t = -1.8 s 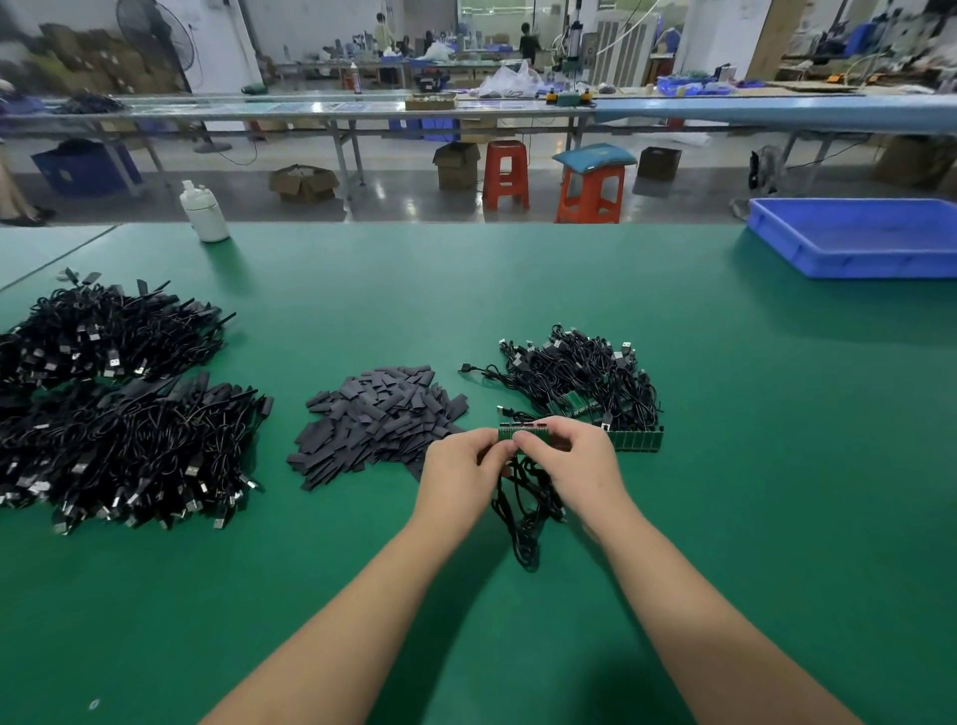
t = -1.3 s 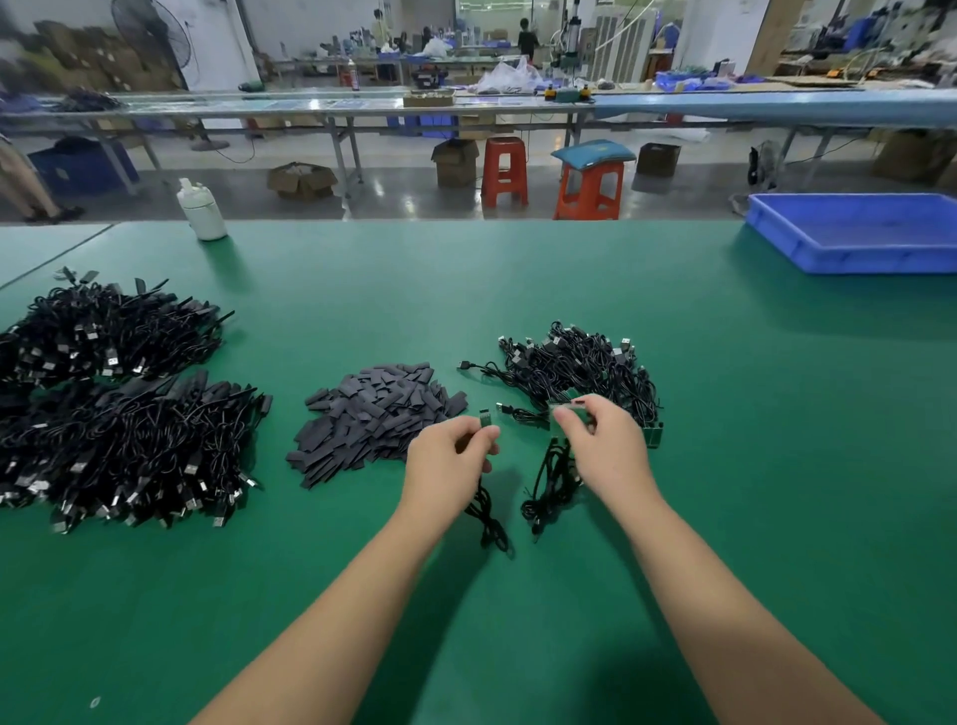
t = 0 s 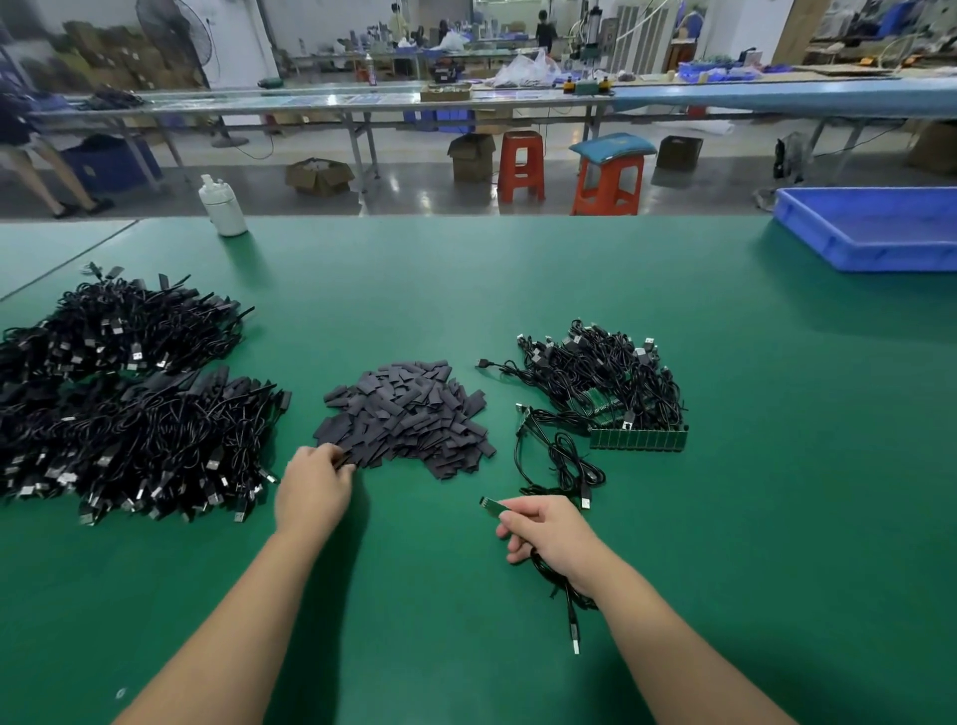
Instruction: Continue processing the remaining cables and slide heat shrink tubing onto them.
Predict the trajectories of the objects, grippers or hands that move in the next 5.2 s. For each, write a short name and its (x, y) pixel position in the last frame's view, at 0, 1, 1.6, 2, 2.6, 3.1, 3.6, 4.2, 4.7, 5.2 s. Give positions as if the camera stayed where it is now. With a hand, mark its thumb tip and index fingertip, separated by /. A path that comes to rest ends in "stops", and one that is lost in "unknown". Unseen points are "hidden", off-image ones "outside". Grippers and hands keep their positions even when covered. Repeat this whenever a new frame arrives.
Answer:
black USB cable with circuit board: (559, 580) (567, 586) (565, 590) stops
dark gray heat shrink sleeve: hidden (337, 440) (453, 522) (463, 520) (464, 519) (470, 526) (472, 515) (474, 521) (482, 524) (478, 531)
left hand: (348, 462)/(339, 457) (346, 441)/(351, 445) (458, 530)/(462, 512) (471, 532)/(477, 516) (464, 518)/(479, 509) (475, 531)/(484, 517) (471, 520)/(479, 503) (474, 527)/(483, 505) (481, 526)/(490, 522) (476, 530)/(481, 537)
right hand: (504, 519)/(500, 504) (505, 519)/(491, 511) (505, 520)/(488, 520) (508, 516)/(494, 536) (506, 516)/(494, 537) (504, 521)/(490, 534) (510, 513)/(497, 534) (508, 517)/(498, 538) (506, 519)/(505, 548) (497, 530)/(492, 551)

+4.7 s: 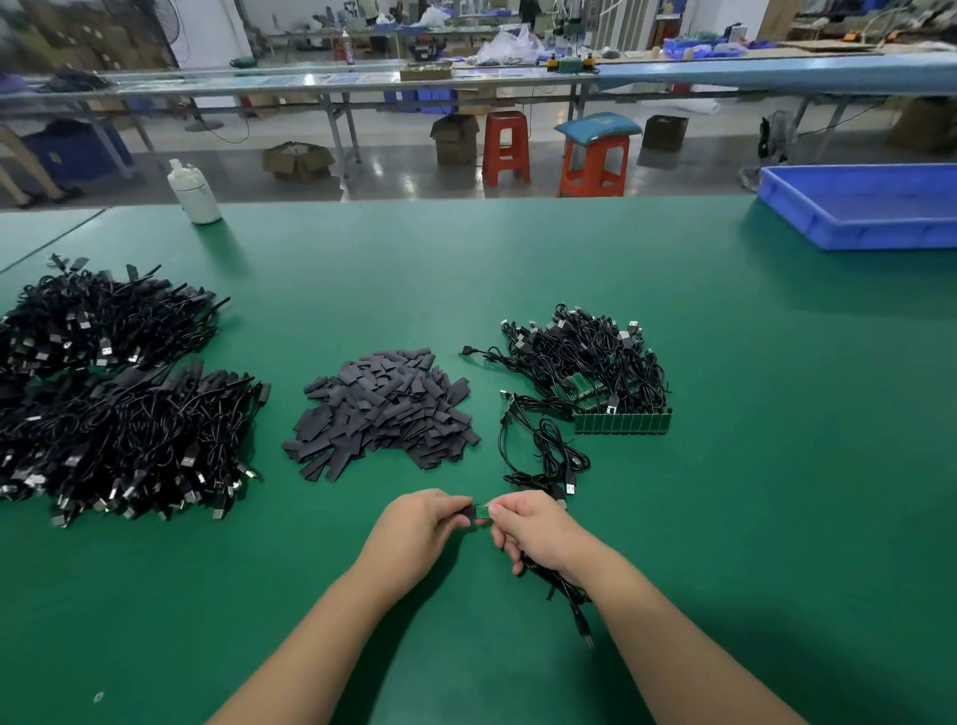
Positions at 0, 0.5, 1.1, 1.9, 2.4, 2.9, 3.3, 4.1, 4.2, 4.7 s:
black USB cable with circuit board: (558, 582) (557, 579) (560, 583) (558, 586) (561, 587) (536, 578) (493, 514) (149, 446) (151, 442) hidden
dark gray heat shrink sleeve: (467, 513) (463, 520) (472, 519) (478, 520) (474, 512) (470, 504) (498, 413) hidden hidden hidden
left hand: (465, 515)/(475, 510) (461, 519)/(466, 526) (469, 522)/(474, 512) (470, 529)/(475, 515) (458, 535)/(489, 481) (463, 502)/(472, 484) (486, 523)/(491, 533) (157, 454)/(144, 463) (162, 453)/(133, 457) (359, 417)/(368, 402)
right hand: (490, 507)/(490, 536) (482, 518)/(477, 539) (483, 515)/(481, 543) (484, 513)/(485, 542) (489, 516)/(480, 536) (476, 516)/(472, 504) (491, 435)/(487, 433) (547, 492)/(548, 467) (555, 490)/(548, 468) (526, 490)/(539, 446)

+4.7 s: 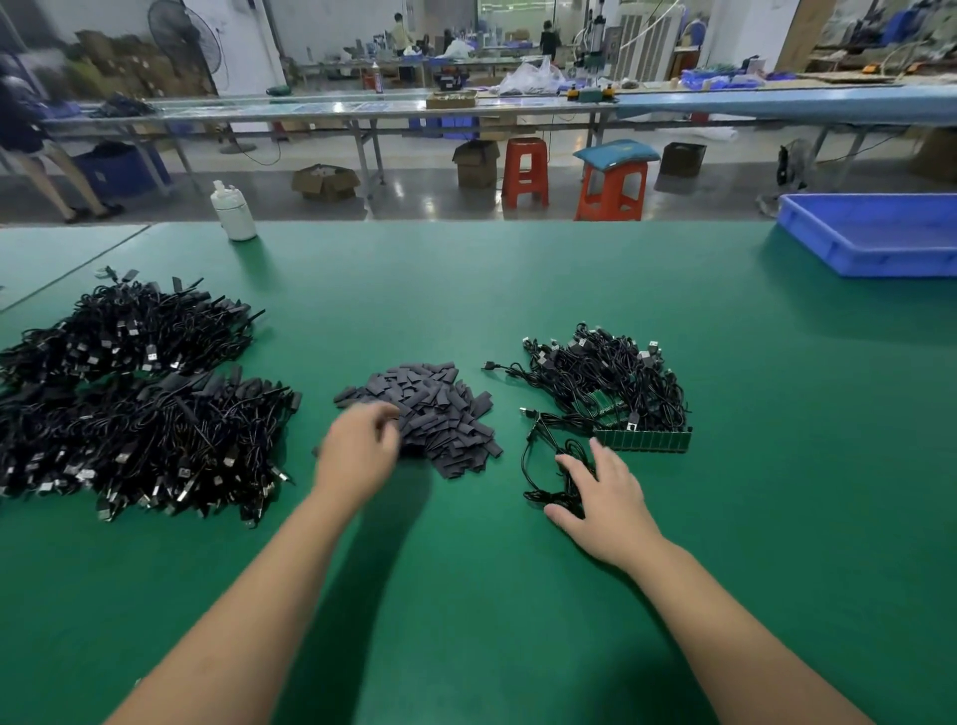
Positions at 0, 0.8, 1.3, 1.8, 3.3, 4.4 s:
black USB cable with circuit board: hidden (526, 563) (524, 566) (514, 550) (514, 514) (570, 594)
black USB cable with circuit board: hidden (555, 539) (555, 540) (585, 517) (587, 485) (587, 485)
black USB cable with circuit board: (568, 474) (581, 540) (581, 541) (614, 518) (617, 489) (617, 489)
left hand: (389, 425)/(398, 411) (549, 459)/(540, 436) (538, 454)/(536, 456) (482, 442)/(479, 453) (477, 474)/(475, 479) (346, 474)/(338, 470)
right hand: (547, 502)/(560, 459) (549, 446)/(548, 450) (544, 444)/(543, 459) (627, 425)/(620, 432) (511, 501)/(554, 535) (501, 517)/(484, 521)

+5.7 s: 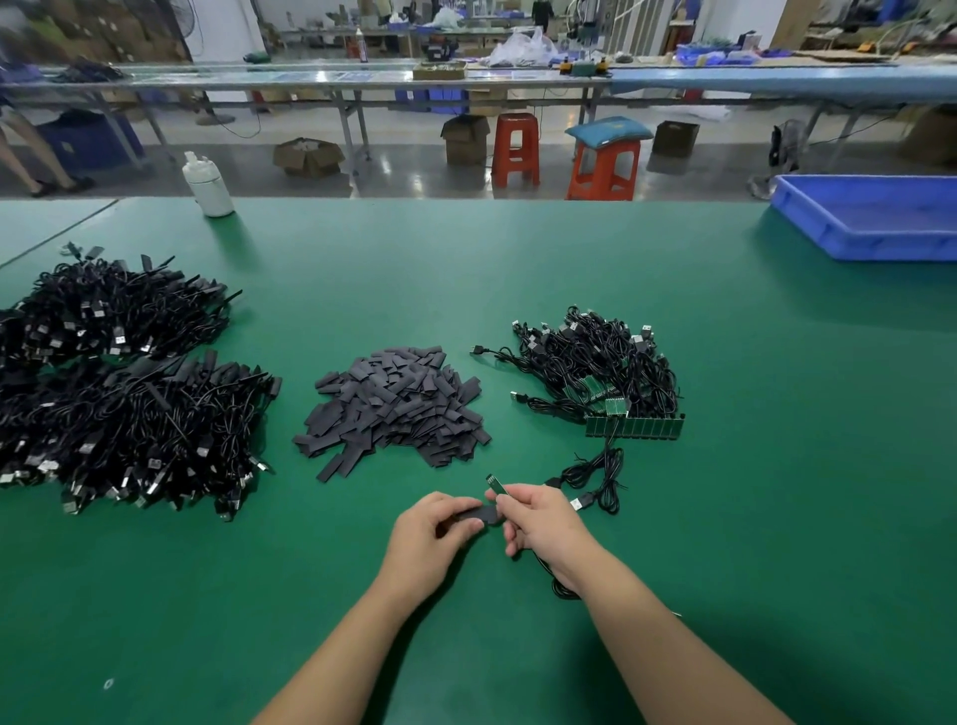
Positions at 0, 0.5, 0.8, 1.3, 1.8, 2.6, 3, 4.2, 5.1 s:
black USB cable with circuit board: (561, 584) (564, 583) (565, 585) (572, 591) (575, 593) stops
right hand: (497, 500)/(484, 500) (500, 499)/(489, 488) (496, 502)/(486, 492) (500, 509)/(486, 499) (497, 515)/(485, 504) (490, 525)/(483, 511) stops

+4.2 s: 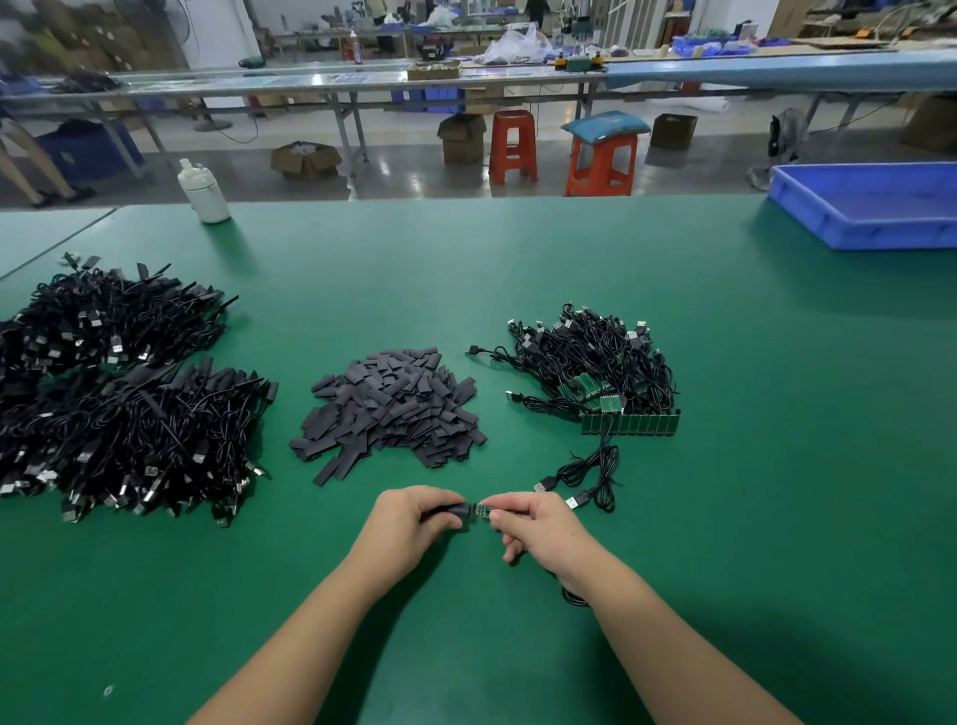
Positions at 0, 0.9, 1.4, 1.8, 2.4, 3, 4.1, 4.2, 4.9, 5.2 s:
black USB cable with circuit board: (571, 595) (570, 598) (566, 598) (565, 597) (563, 590) (565, 592) (345, 448) (284, 403) hidden hidden
black USB cable with circuit board: (573, 472) (573, 472) (573, 472) (573, 472) (573, 472) (573, 472) (573, 472) (573, 472) (569, 473) (532, 481)
black USB cable with circuit board: (606, 480) (606, 480) (606, 480) (606, 480) (606, 480) (606, 480) (589, 481) (595, 484) (599, 489) (558, 505)
dark gray heat shrink sleeve: (456, 511) (462, 516) (464, 522) (472, 524) (473, 522) (484, 524) (329, 331) (313, 312) hidden hidden
left hand: (457, 521)/(467, 508) (460, 519)/(469, 508) (460, 522)/(469, 514) (474, 522)/(481, 510) (469, 521)/(478, 512) (473, 531)/(483, 512) (362, 415)/(361, 409) (302, 387)/(299, 377) (306, 409)/(313, 399) (493, 460)/(493, 450)
right hand: (490, 519)/(479, 508) (488, 522)/(477, 512) (484, 530)/(473, 517) (482, 530)/(477, 514) (485, 523)/(474, 522) (490, 528)/(477, 506) (578, 457)/(570, 455) (592, 465)/(594, 450) (584, 475)/(588, 481) (542, 511)/(569, 456)

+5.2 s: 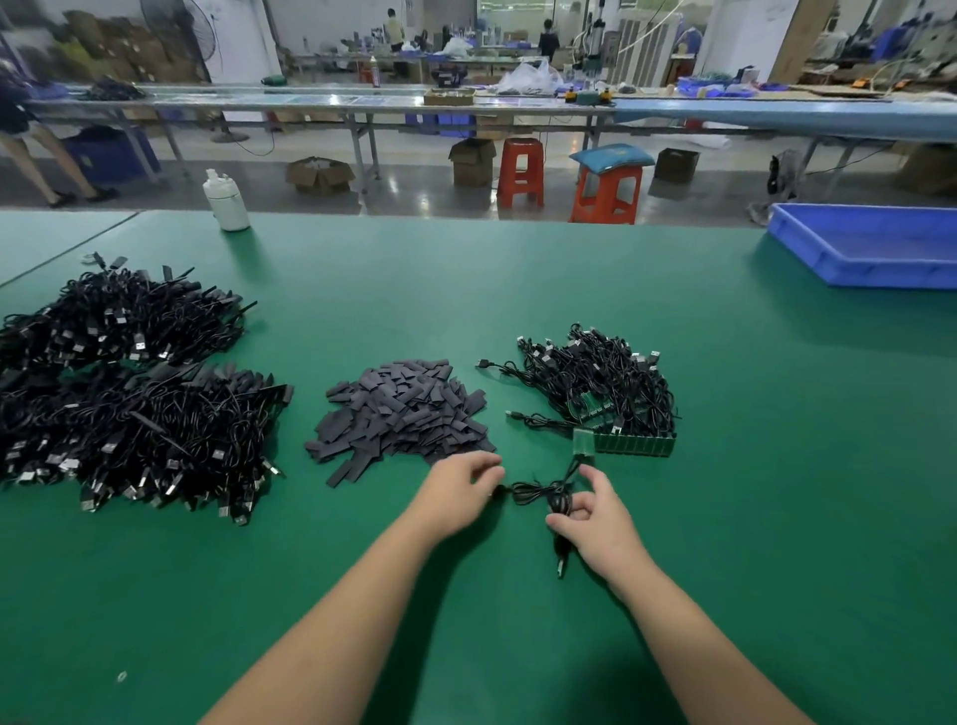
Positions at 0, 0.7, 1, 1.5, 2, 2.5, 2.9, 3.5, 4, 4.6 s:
black USB cable with circuit board: (538, 492) (537, 550) (535, 552) (535, 548) (519, 550) (573, 571) (561, 585) (578, 606) stops
black USB cable with circuit board: (564, 516) (559, 559) (557, 564) (557, 554) (582, 502) (594, 498) stops
dark gray heat shrink sleeve: hidden hidden hidden hidden hidden hidden hidden (342, 467) (340, 454) (465, 530)
left hand: (503, 469)/(502, 460) (572, 485)/(559, 498) (561, 480)/(546, 496) (553, 472)/(541, 495) (533, 467)/(527, 483) (528, 472)/(521, 487) (505, 496)/(497, 514) (346, 473)/(340, 474) (336, 459)/(339, 457) (467, 532)/(477, 532)
right hand: (547, 521)/(575, 469) (564, 465)/(565, 461) (561, 465)/(561, 470) (578, 455)/(574, 464) (626, 458)/(644, 428) (531, 475)/(522, 509) (503, 499)/(494, 522) (514, 531)/(504, 547) (516, 528)/(506, 545) (517, 534)/(502, 523)

